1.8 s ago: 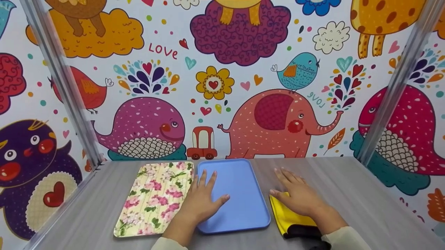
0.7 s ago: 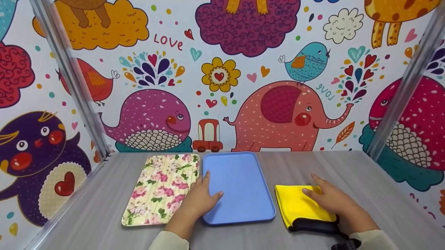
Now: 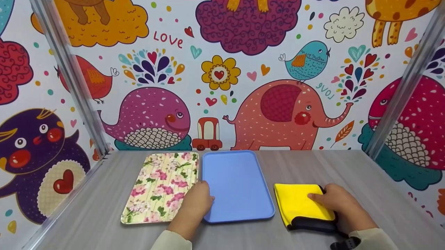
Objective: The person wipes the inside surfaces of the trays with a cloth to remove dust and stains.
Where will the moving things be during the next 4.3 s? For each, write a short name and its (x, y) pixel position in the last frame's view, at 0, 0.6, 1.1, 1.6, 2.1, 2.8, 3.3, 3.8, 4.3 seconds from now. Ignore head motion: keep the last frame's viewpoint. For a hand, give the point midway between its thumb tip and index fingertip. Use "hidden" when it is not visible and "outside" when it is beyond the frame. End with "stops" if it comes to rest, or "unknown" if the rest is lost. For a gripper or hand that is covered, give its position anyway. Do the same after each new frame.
blue plastic tray: (236, 185) (237, 185) (239, 185) (240, 181) (241, 180) (246, 178) (252, 175) (253, 173) (251, 170)
yellow cloth with black trim: (304, 206) (304, 206) (304, 205) (304, 202) (305, 201) (308, 190) (304, 175) (293, 178) (282, 178)
right hand: (316, 197) (316, 197) (314, 193) (313, 190) (310, 191) (313, 179) (309, 166) (291, 175) (279, 192)

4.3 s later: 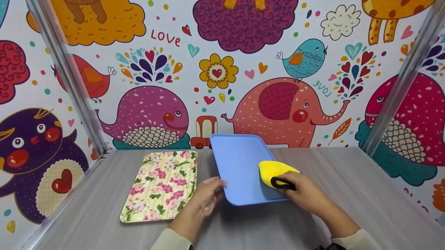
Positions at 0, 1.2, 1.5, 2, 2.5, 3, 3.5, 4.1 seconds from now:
blue plastic tray: (250, 168) (251, 169) (251, 169) (255, 170) (258, 172) (259, 172) (261, 175) (267, 178)
yellow cloth with black trim: (280, 175) (279, 183) (277, 184) (270, 187) (264, 189) (258, 188) (255, 183) (255, 174)
left hand: (227, 184) (228, 184) (229, 184) (234, 186) (235, 187) (236, 187) (241, 189) (244, 191)
right hand: (277, 189) (272, 202) (269, 204) (261, 209) (258, 211) (254, 211) (252, 202) (251, 193)

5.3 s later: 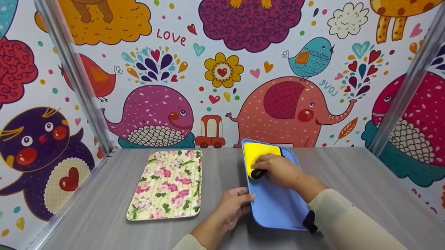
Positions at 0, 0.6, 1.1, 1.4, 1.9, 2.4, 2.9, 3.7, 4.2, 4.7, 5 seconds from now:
yellow cloth with black trim: (262, 158) (266, 154) (266, 153) (268, 153) (271, 154) (268, 156) (263, 159) (263, 165) (268, 164) (277, 160) (280, 159)
right hand: (257, 174) (259, 170) (260, 169) (262, 169) (265, 169) (261, 171) (257, 176) (261, 182) (266, 182) (273, 176) (275, 174)

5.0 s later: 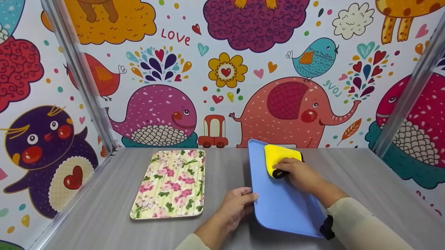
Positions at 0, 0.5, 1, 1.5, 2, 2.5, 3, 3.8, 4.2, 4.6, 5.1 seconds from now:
blue plastic tray: (286, 187) (287, 189) (287, 189) (284, 186) (281, 183) (277, 180) stops
yellow cloth with black trim: (283, 159) (287, 158) (288, 158) (285, 162) (279, 166) (273, 171) (269, 175) (269, 176) (275, 174) (280, 173) (281, 173)
left hand: (259, 196) (260, 197) (260, 196) (258, 194) (256, 192) (254, 191) stops
right hand: (278, 174) (281, 172) (282, 173) (278, 177) (272, 182) (267, 188) (264, 194) (270, 196) (276, 193) (280, 190) (282, 190)

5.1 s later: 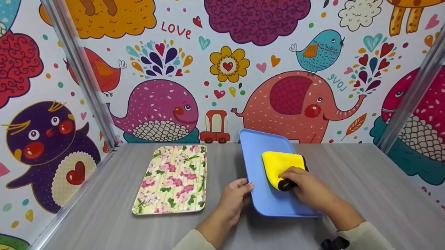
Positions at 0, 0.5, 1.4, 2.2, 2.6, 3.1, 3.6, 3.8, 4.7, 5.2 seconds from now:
blue plastic tray: (279, 173) (276, 172) (270, 169) (267, 168) (267, 168) (267, 168) (267, 168) (266, 167) (260, 165) (262, 166)
yellow cloth with black trim: (284, 169) (281, 172) (271, 179) (272, 181) (278, 180) (282, 178) (283, 174) (285, 173) (284, 178) (273, 182)
left hand: (255, 185) (254, 184) (251, 182) (249, 181) (248, 181) (248, 181) (248, 181) (247, 181) stops
right hand: (284, 186) (280, 190) (273, 200) (279, 202) (283, 201) (288, 196) (289, 193) (290, 193) (285, 199) (275, 202)

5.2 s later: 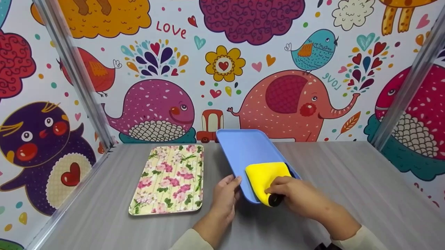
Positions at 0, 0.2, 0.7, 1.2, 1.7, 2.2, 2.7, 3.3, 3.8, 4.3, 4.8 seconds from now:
blue plastic tray: (258, 165) (259, 164) (262, 166) (267, 169) (274, 171) (278, 172) (282, 175) (284, 178) (284, 178) (282, 177) (280, 175)
yellow cloth with black trim: (270, 181) (265, 181) (266, 177) (269, 169) (271, 162) (273, 155) (275, 149) (279, 146) (281, 149) (280, 155) (280, 160)
left hand: (240, 178) (240, 179) (244, 180) (248, 182) (251, 184) (255, 186) (259, 188) (261, 190) (259, 189) (255, 188) (253, 187)
right hand: (272, 200) (268, 201) (273, 194) (274, 187) (276, 178) (275, 170) (277, 163) (282, 159) (285, 162) (285, 168) (286, 174)

